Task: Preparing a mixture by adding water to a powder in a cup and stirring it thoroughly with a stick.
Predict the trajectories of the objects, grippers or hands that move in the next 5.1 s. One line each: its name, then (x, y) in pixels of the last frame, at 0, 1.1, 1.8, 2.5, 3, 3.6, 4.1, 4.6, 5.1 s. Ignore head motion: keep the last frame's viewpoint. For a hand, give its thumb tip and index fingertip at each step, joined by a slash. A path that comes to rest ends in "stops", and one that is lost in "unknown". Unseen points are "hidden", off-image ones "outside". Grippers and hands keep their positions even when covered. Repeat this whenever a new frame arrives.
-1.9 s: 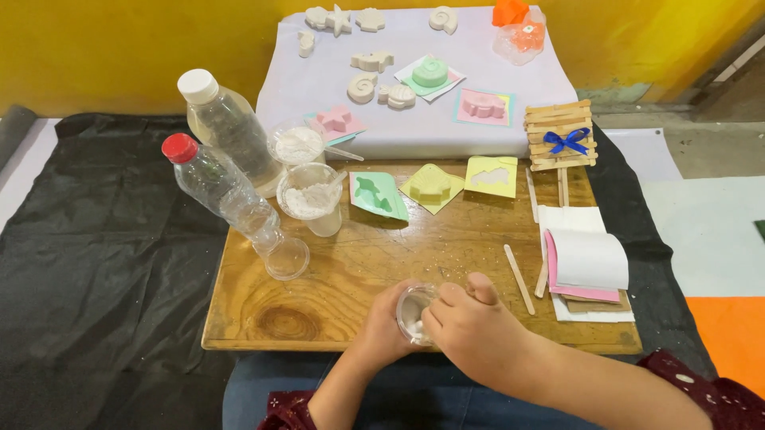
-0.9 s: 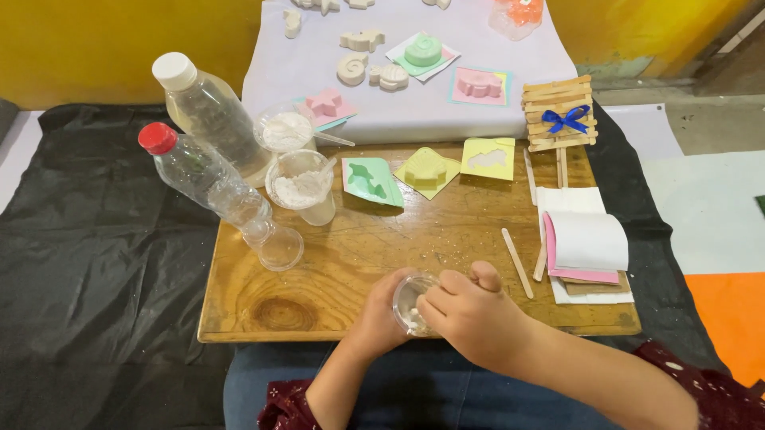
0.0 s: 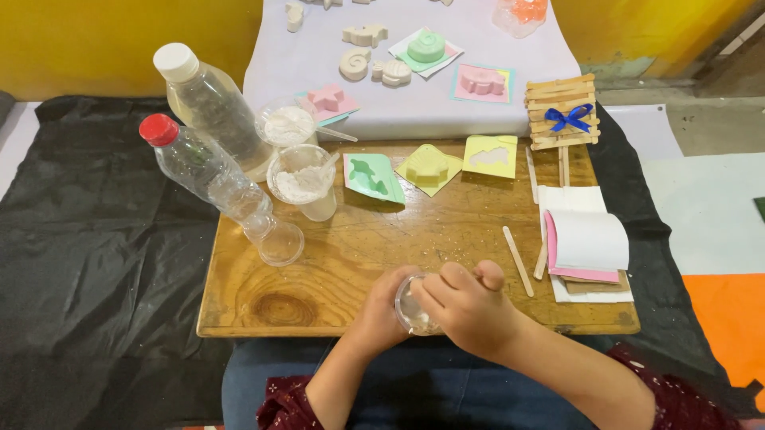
wooden stirring stick: hidden hidden (430, 305) (432, 301) (427, 307) (424, 293) (426, 313) (412, 310) (416, 311)
right hand: (440, 286)/(431, 297) (460, 300)/(436, 321) (464, 303)/(452, 327) (467, 292)/(450, 315) (461, 301)/(445, 321) (456, 295)/(444, 311) (474, 321)/(452, 339) (449, 311)/(435, 328) (435, 309)/(430, 320)

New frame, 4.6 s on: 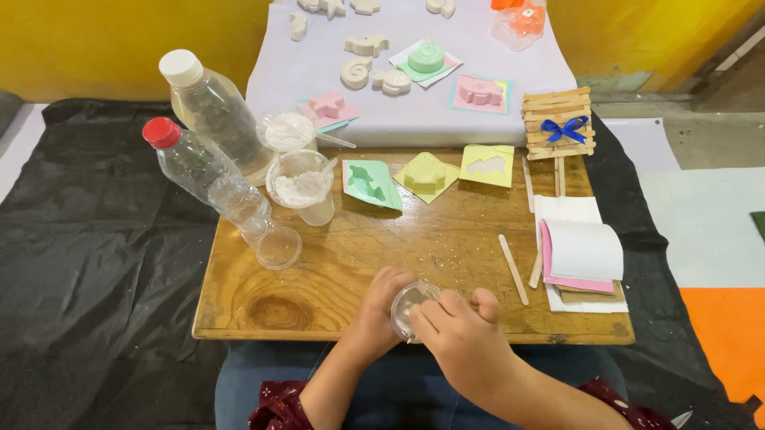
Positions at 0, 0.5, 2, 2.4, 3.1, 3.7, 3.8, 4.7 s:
wooden stirring stick: (408, 313) (411, 314) (422, 295) (413, 302) (410, 302) (418, 296) (410, 304) (418, 304)
right hand: (443, 315)/(429, 332) (430, 313)/(425, 323) (453, 298)/(434, 297) (441, 316)/(429, 308) (443, 299)/(421, 306) (445, 294)/(437, 315) (439, 303)/(425, 315) (453, 294)/(440, 314)

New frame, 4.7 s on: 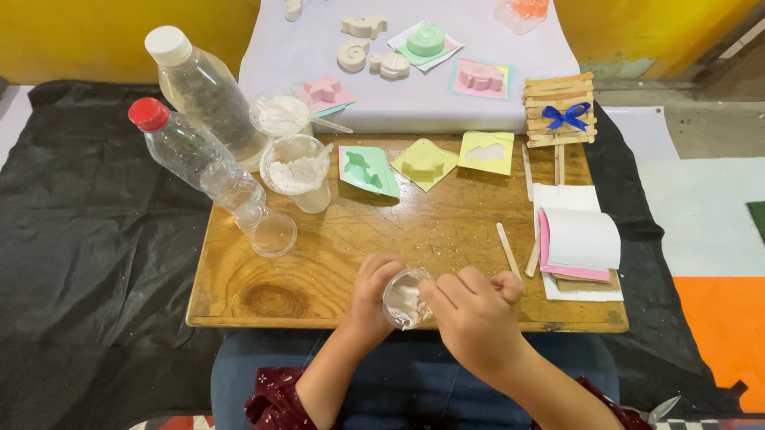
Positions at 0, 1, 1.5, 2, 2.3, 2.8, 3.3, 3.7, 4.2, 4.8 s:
small clear plastic mixing cup: (408, 299) (394, 271) (390, 272) (400, 281) (397, 275) stops
wooden stirring stick: (414, 291) (396, 279) (398, 260) (400, 269) (395, 275) (414, 265) stops
clear ribbed plastic water bottle: (204, 164) (204, 164) (204, 164) (204, 164) (204, 164) (204, 164) (200, 161) (170, 170) (313, 271) (345, 287)
red bottle cap: (148, 113) (148, 113) (148, 113) (148, 113) (148, 113) (148, 113) (147, 110) (105, 139) (346, 252) (380, 273)
left hand: (416, 286)/(406, 270) (397, 265)/(389, 248) (397, 269)/(385, 248) (417, 290)/(403, 257) (418, 286)/(406, 252) (288, 273)/(280, 242) (227, 168)/(159, 156) (202, 153)/(125, 141) (343, 292)/(290, 235) (348, 327)/(351, 246)
right hand: (449, 282)/(435, 302) (437, 274)/(414, 290) (438, 255)/(419, 279) (448, 267)/(419, 281) (447, 265)/(420, 281) (441, 264)/(433, 235) (467, 267)/(459, 257) (465, 265)/(460, 259) (394, 315)/(392, 232) (396, 277)/(377, 275)

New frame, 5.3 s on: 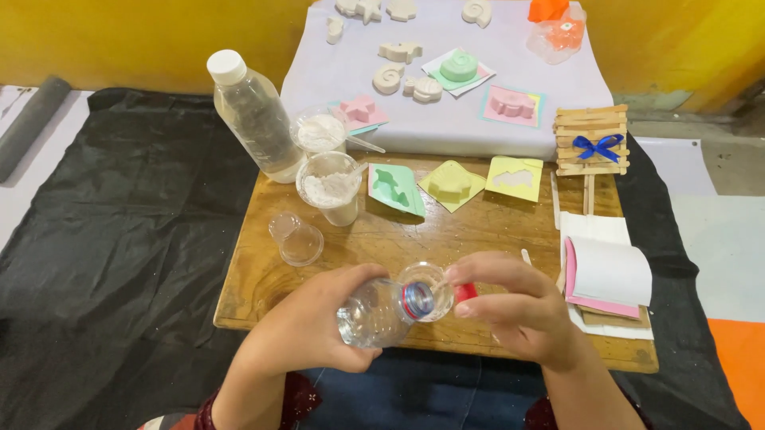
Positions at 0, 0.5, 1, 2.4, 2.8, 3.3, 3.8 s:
clear ribbed plastic water bottle: (374, 313) (326, 289) (319, 287) (322, 287) (337, 290) (345, 305) (300, 279)
red bottle cap: (465, 293) (494, 267) (487, 267) (486, 268) (479, 268) (401, 299) (340, 270)
left hand: (376, 354)/(391, 278) (368, 300)/(357, 256) (342, 306)/(358, 256) (343, 309)/(363, 257) (371, 302)/(349, 255) (382, 318)/(360, 268) (339, 275)/(278, 249)
right hand: (476, 306)/(457, 310) (491, 280)/(496, 266) (483, 281)/(487, 267) (483, 281)/(485, 268) (475, 282)/(476, 261) (388, 323)/(403, 288) (378, 294)/(411, 289)

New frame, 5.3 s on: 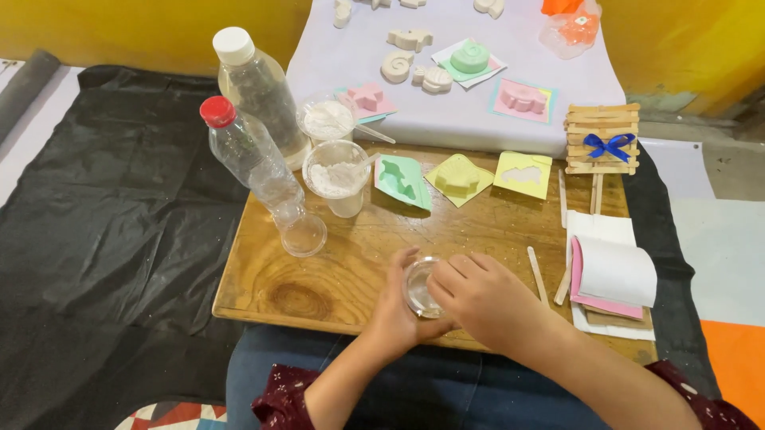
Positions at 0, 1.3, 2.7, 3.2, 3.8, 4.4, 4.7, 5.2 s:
small clear plastic mixing cup: (422, 288) (438, 308) stops
left hand: (456, 324)/(416, 249) (457, 306)/(448, 282) (458, 307)/(451, 284) (458, 308)/(447, 278) stops
right hand: (453, 291)/(444, 289) (468, 303)/(457, 291) (476, 305)/(460, 301) (465, 310)/(456, 311) (465, 288)/(453, 284) (458, 305)/(447, 303) (458, 303)/(448, 303) (466, 296)/(449, 295)

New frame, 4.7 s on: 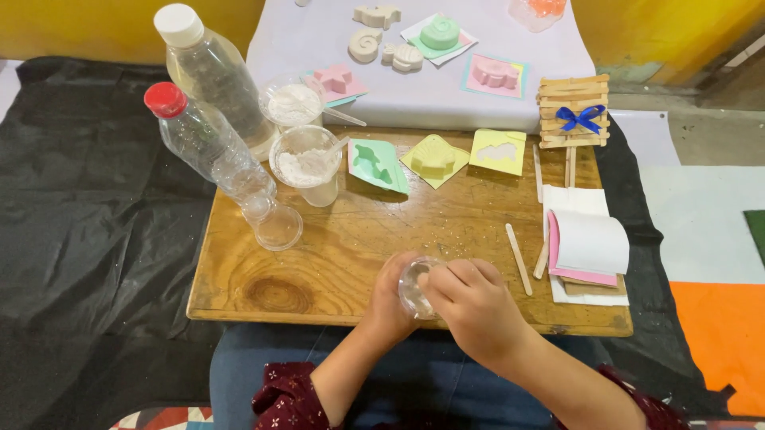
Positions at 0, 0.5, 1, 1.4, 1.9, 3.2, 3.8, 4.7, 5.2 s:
small clear plastic mixing cup: (417, 288) (417, 288) (421, 290) (420, 290) (420, 291) (440, 299) (443, 307) (435, 306) (431, 304)
wooden stirring stick: (422, 279) (425, 275) (432, 286) (429, 286) (425, 284) (460, 291) (461, 317) (445, 319) (441, 302)
left hand: (437, 289)/(424, 259) (436, 288)/(422, 257) (439, 286)/(428, 265) (438, 288)/(427, 265) (436, 288)/(427, 262) (448, 293)/(437, 269) (449, 293)/(441, 277) stops
right hand: (437, 285)/(427, 286) (445, 277)/(427, 278) (439, 278)/(446, 291) (436, 280)/(442, 291) (441, 287)/(428, 285) (491, 304)/(483, 298) (487, 338)/(490, 355) (482, 328)/(469, 329) (473, 303)/(457, 322)

